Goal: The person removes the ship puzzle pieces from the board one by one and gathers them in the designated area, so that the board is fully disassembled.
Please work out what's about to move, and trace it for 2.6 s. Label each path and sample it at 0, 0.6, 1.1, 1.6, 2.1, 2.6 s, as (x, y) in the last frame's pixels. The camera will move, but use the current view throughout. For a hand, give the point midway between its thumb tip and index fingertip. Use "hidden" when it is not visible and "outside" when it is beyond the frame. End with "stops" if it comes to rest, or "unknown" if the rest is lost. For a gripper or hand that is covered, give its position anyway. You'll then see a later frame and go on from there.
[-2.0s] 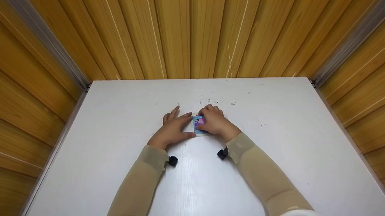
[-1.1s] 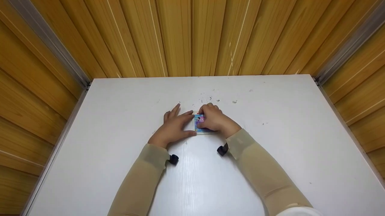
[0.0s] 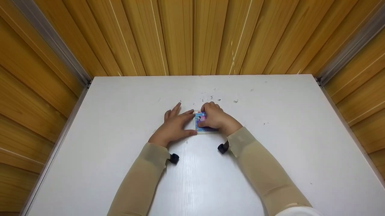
right hand: (203, 121) (206, 114) stops

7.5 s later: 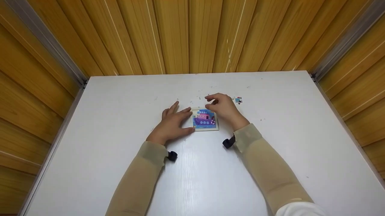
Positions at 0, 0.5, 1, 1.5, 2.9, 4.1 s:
blue and pink puzzle piece with cabin windows: (203, 113) (203, 113) (203, 113) (203, 113) (203, 113) (207, 104)
right hand: (209, 104) (206, 111) (203, 116) (202, 116) (205, 114) (211, 106)

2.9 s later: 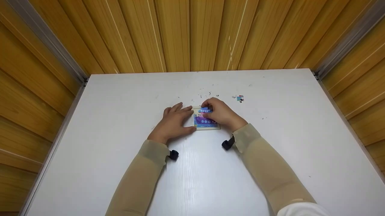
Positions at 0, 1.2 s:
blue and pink puzzle piece with cabin windows: (204, 111) (208, 103)
right hand: (206, 112) (213, 104)

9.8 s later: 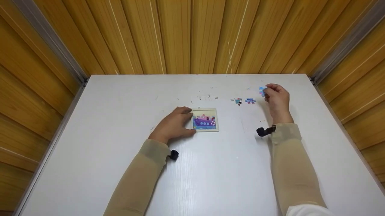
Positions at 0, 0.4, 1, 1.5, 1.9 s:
sky-blue corner puzzle piece: (263, 91) (263, 97) (263, 100) stops
right hand: (268, 89) (267, 95) (267, 98) (269, 98) (271, 95)

